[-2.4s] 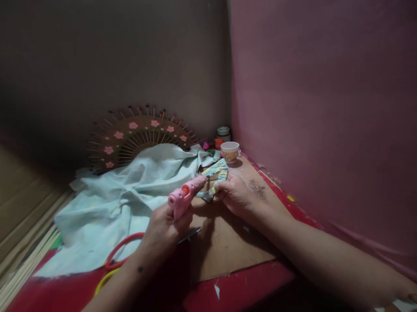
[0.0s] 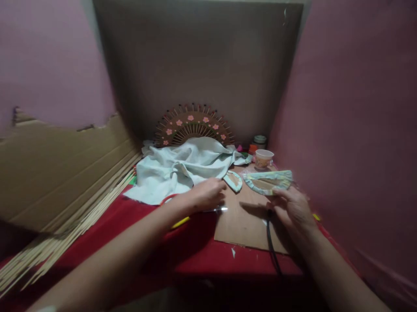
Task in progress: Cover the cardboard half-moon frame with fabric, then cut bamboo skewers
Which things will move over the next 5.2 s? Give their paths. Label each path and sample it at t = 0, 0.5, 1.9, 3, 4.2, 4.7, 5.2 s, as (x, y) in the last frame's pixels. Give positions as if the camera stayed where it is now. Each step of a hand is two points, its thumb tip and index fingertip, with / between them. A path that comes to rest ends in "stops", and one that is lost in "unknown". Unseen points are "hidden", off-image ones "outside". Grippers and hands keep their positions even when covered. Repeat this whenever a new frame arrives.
large fabric-edged cardboard half-moon: (267, 183) (242, 190) (202, 215) (197, 223) (190, 224) stops
red and yellow scissors: (182, 217) (181, 214) (163, 176) (161, 178) (159, 177) (158, 174) (131, 171)
left hand: (226, 198)/(226, 197) (182, 217)/(189, 204) (175, 178)/(180, 169) (175, 179)/(179, 170) (173, 176)/(176, 169) (172, 174)/(173, 166) (142, 171)/(138, 164)
right hand: (272, 189)/(276, 180) (248, 195)/(252, 186) (206, 215)/(213, 203) (203, 214)/(205, 203) (189, 195)/(183, 195) (219, 173)/(214, 169) (233, 162)/(234, 168)

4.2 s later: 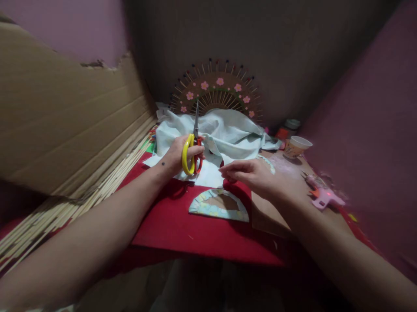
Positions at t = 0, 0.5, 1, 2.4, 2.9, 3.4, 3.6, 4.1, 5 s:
red and yellow scissors: (195, 147) (194, 143) (157, 134) hidden (153, 134) stops
light blue cloth: (215, 140) (215, 140) (215, 140) (214, 87) (184, 96) (164, 102) (157, 104) stops
left hand: (205, 148)/(206, 140) (205, 146)/(203, 136) (167, 136)/(159, 127) (188, 59)/(190, 59) unknown
right hand: (227, 173)/(218, 172) (265, 153)/(259, 147) (290, 143)/(287, 150) (269, 154)/(273, 162) (267, 153)/(267, 161) (272, 152)/(270, 167) (274, 152)/(272, 162) (267, 156)/(269, 163) (252, 166)/(248, 170)

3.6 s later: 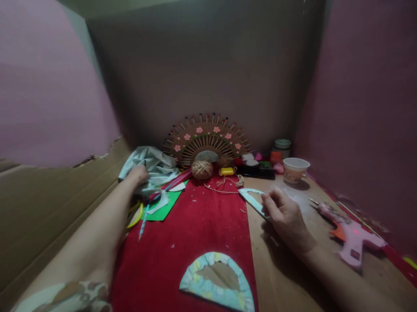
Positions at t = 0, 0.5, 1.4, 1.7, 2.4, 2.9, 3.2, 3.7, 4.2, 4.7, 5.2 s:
left hand: (152, 174)/(149, 173) (175, 179)/(178, 177) (244, 216)/(240, 218) (243, 214)/(242, 224) (240, 215)/(247, 228) (244, 218)/(243, 230) (248, 221)/(248, 230) (244, 217)/(251, 229) (247, 220)/(247, 230) (245, 218)/(247, 230) (244, 218)/(241, 212)
right hand: (262, 194)/(266, 205) (256, 201)/(263, 208) (238, 225)/(237, 228) (239, 222)/(236, 227) (239, 224)/(238, 226) (243, 227)/(246, 232) (246, 225)/(248, 232) (243, 223)/(240, 225) (245, 224)/(245, 228) (243, 222)/(242, 228) (244, 218)/(243, 224)

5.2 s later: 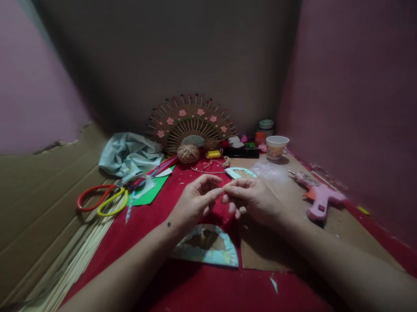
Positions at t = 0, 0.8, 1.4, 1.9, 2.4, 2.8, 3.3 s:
large fabric-edged cardboard half-moon: (208, 245) (208, 245) (208, 245) (208, 245) (208, 245) (212, 251) (196, 238)
left hand: (226, 189)/(223, 185) (231, 199)/(230, 209) (204, 173)/(202, 188) unknown
right hand: (225, 188)/(225, 195) (231, 201)/(228, 204) (229, 191)/(224, 195) (231, 189)/(233, 190) (235, 181)/(238, 189) stops

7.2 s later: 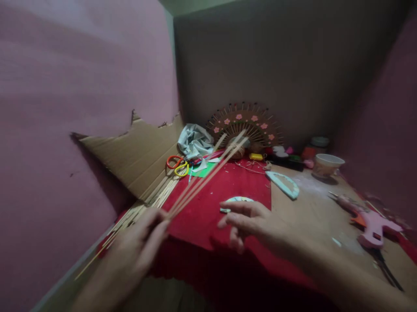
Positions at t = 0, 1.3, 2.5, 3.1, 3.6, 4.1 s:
long bamboo skewer: hidden (278, 131) (236, 145) (231, 151) stops
right hand: (228, 214)/(222, 209) (254, 176)/(255, 182) (315, 171)/(311, 170) (351, 191)/(352, 186) unknown

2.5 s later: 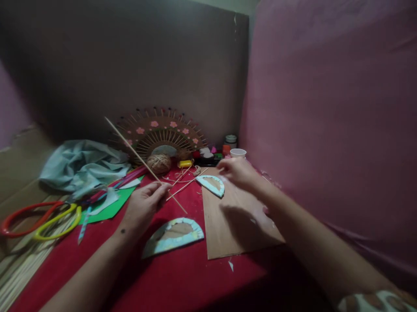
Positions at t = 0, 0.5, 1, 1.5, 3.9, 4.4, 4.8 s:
long bamboo skewer: (146, 166) (142, 174) (142, 173) (140, 173) (141, 170) (141, 170) (138, 165)
left hand: (171, 186)/(171, 191) (166, 190)/(164, 198) (166, 192)/(162, 202) (166, 192)/(162, 204) (167, 193)/(165, 202) (167, 194)/(165, 201) (164, 190)/(164, 196)
right hand: (230, 170)/(228, 169) (256, 176)/(256, 171) unknown

